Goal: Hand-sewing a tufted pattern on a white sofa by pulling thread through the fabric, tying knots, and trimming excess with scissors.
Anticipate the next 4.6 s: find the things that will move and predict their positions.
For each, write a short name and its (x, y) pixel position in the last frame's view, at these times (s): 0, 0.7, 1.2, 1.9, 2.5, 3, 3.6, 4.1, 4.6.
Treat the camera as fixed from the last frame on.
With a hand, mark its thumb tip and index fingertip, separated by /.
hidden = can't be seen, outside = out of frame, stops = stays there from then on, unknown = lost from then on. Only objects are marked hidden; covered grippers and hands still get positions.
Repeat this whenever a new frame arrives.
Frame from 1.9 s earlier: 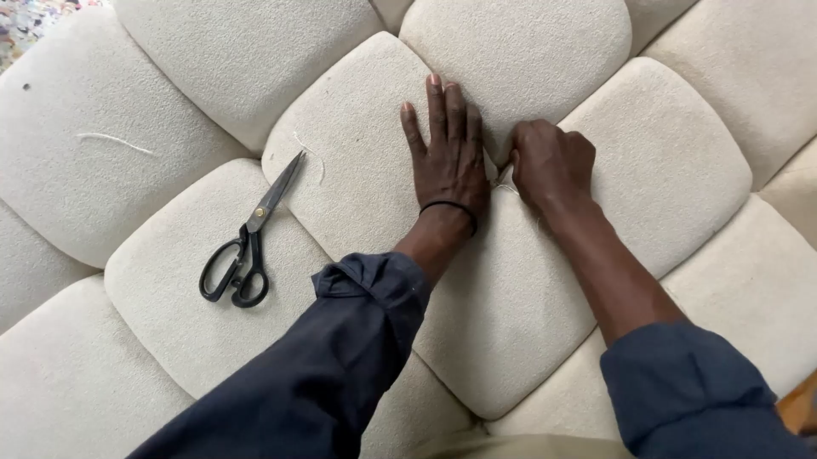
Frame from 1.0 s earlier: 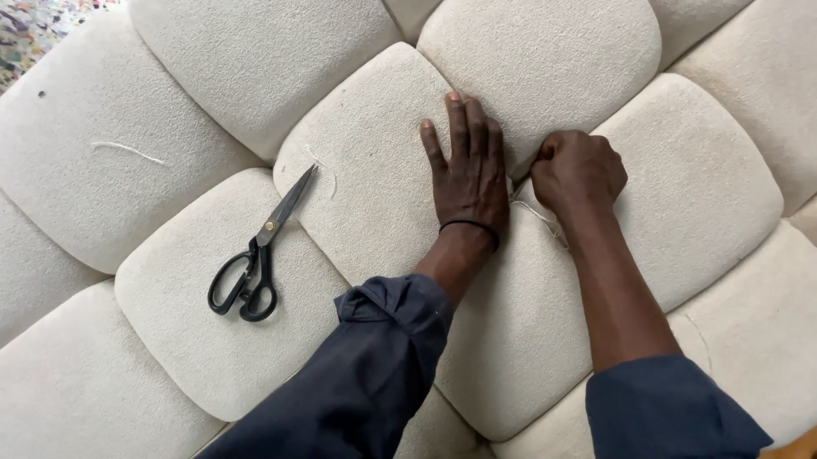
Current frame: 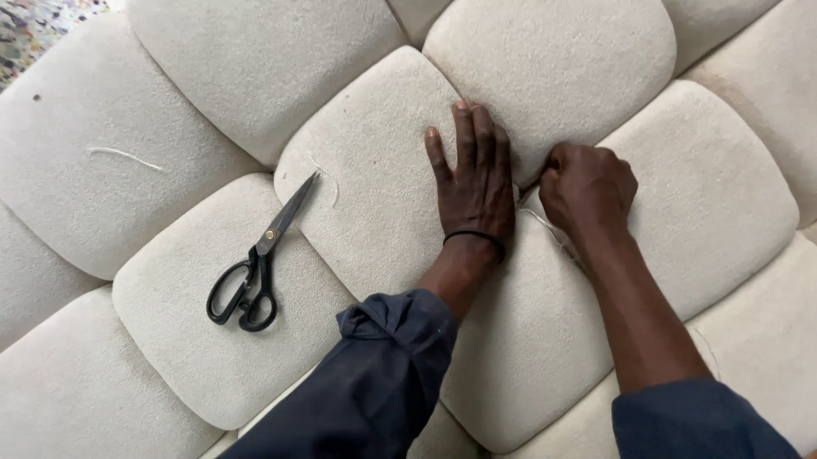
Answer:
left hand: (496, 171)/(492, 124) (498, 174)/(493, 123) (497, 176)/(490, 125) (546, 283)/(530, 235) (584, 314)/(528, 227) (592, 301)/(529, 225) (577, 305)/(533, 224) (572, 296)/(531, 237) (580, 310)/(525, 233)
right hand: (557, 173)/(557, 172) (544, 176)/(547, 172) (547, 174)/(551, 168) (557, 165)/(555, 168) (556, 166)/(559, 166) (554, 168)/(541, 174) (560, 169)/(559, 176) (534, 187)/(546, 188) (546, 181)/(550, 180)

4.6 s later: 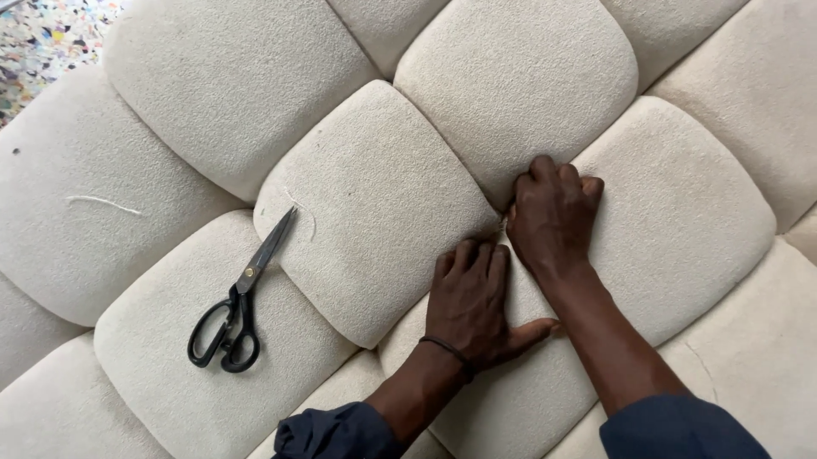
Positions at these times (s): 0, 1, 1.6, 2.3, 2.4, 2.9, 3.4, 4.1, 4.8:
needle with white thread: (503, 224) (501, 226) hidden hidden hidden (512, 226) (527, 274) (532, 400) (504, 399)
left hand: (561, 330)/(503, 254) (487, 276)/(493, 246) (496, 246)/(491, 219) (485, 240)/(487, 224) (485, 233)/(491, 219) (494, 219)/(491, 208) (513, 288)/(530, 269) (529, 311)/(497, 314) (526, 306)/(499, 301)
right hand: (522, 200)/(526, 199) (509, 210)/(519, 213) (520, 203)/(514, 208) (494, 269)/(493, 265) (501, 268)/(496, 263) (505, 266)/(521, 246) (549, 327)/(513, 309) outside/(552, 426) (554, 415)/(524, 387)

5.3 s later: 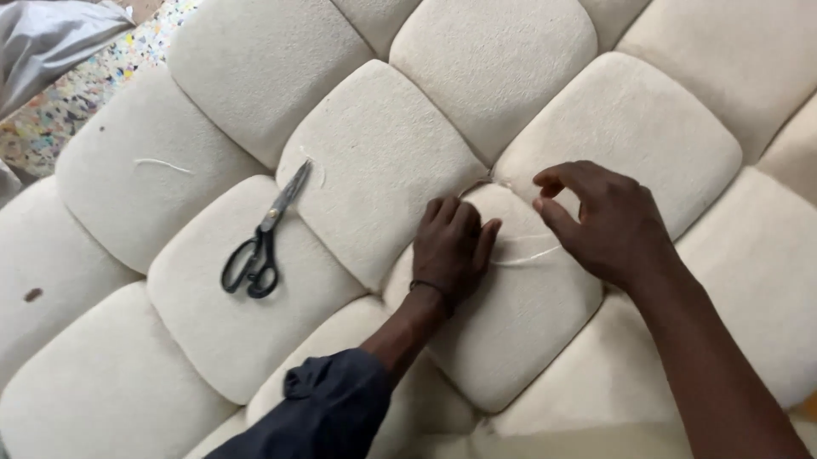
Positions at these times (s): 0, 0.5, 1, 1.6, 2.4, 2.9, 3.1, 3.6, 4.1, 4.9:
needle with white thread: (526, 255) (539, 252) (602, 289) (563, 271) (521, 252) (510, 280) (549, 276) (556, 240) (562, 254) (550, 237)
left hand: (499, 221)/(470, 233) (500, 218)/(470, 225) (463, 136)/(438, 178) (518, 165)/(505, 203) (479, 180)/(489, 178) (481, 189)/(473, 192) (471, 170)/(453, 163) (471, 144)/(454, 149) (470, 146)/(454, 145) (460, 183)/(441, 192)
right hand: (539, 195)/(542, 181) (559, 217)/(553, 203) (686, 247)/(668, 238) (487, 195)/(481, 197) (555, 274)/(529, 286) (532, 326)/(517, 304) (591, 284)/(599, 246) (574, 270)/(576, 245) (587, 268)/(571, 251) (586, 237)/(580, 231)

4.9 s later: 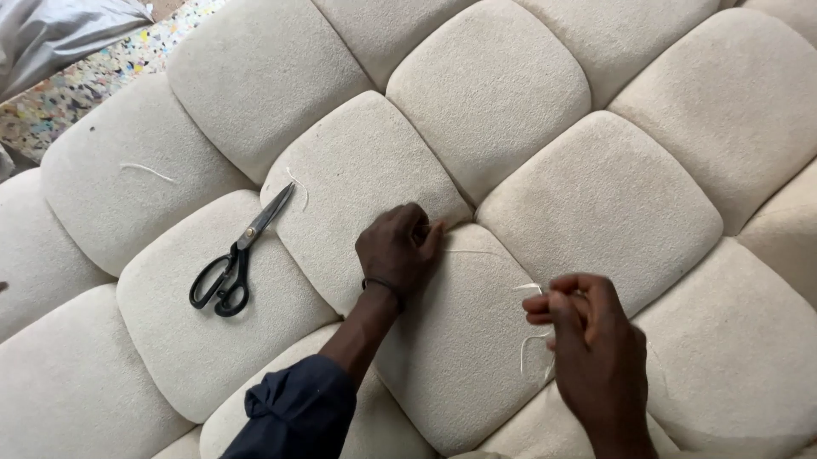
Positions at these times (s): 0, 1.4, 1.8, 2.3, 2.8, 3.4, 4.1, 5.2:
needle with white thread: (523, 291) (479, 236) (473, 232) (469, 231) (473, 232) (460, 228) (478, 227) (480, 227)
left hand: (441, 223)/(422, 230) (442, 179)/(415, 186) (443, 178)/(415, 186) (439, 176)/(413, 186) (438, 177)/(414, 187) (446, 178)/(417, 185) stops
right hand: (557, 298)/(553, 290) (495, 200)/(507, 203) (492, 201)/(508, 202) (496, 204)/(510, 208) (498, 202)/(511, 206) (475, 207)/(488, 206) (491, 204)/(509, 196) (492, 199)/(490, 202)

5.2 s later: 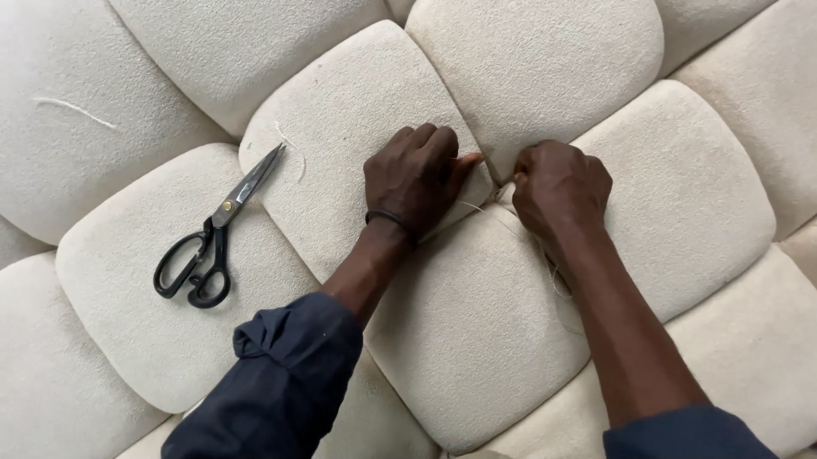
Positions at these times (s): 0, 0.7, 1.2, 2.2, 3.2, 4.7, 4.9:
needle with white thread: (503, 207) (507, 222) (500, 214) (492, 208) (490, 211) (536, 245) (537, 249)
left hand: (484, 154)/(444, 158) (471, 205)/(457, 158) (473, 199)/(455, 158) (476, 194)/(455, 160) (466, 196)/(450, 161) (512, 313)/(468, 234) (522, 312)/(482, 218)
right hand: (522, 176)/(517, 177) (530, 163)/(537, 172) (520, 167)/(527, 175) (524, 166)/(525, 176) (515, 175)/(514, 182) (511, 179)/(509, 185) (513, 177)/(518, 193)

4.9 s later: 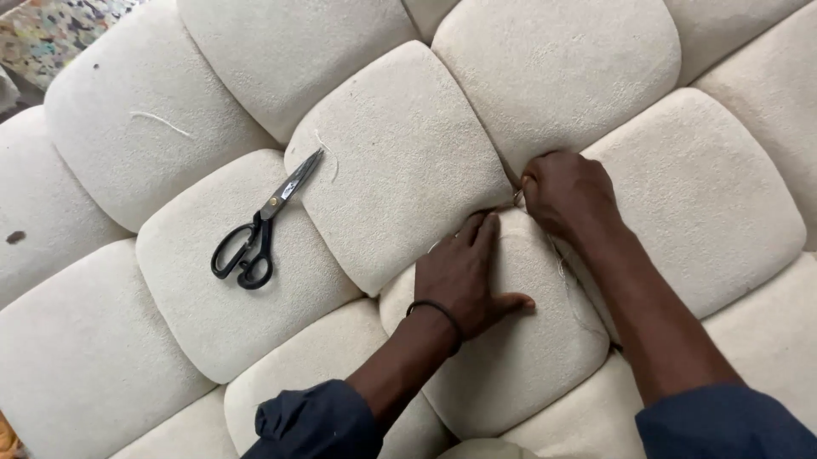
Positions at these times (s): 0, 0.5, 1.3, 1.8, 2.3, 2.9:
left hand: (532, 305)/(497, 217) (530, 297)/(496, 235) (481, 246)/(488, 219) (541, 297)/(495, 243) (504, 261)/(491, 250) (476, 214)/(482, 202)
right hand: (529, 180)/(534, 195) (530, 177)/(525, 187) (538, 171)/(533, 178) (525, 179)/(533, 190) (521, 185)/(522, 192) (527, 191)/(523, 192)

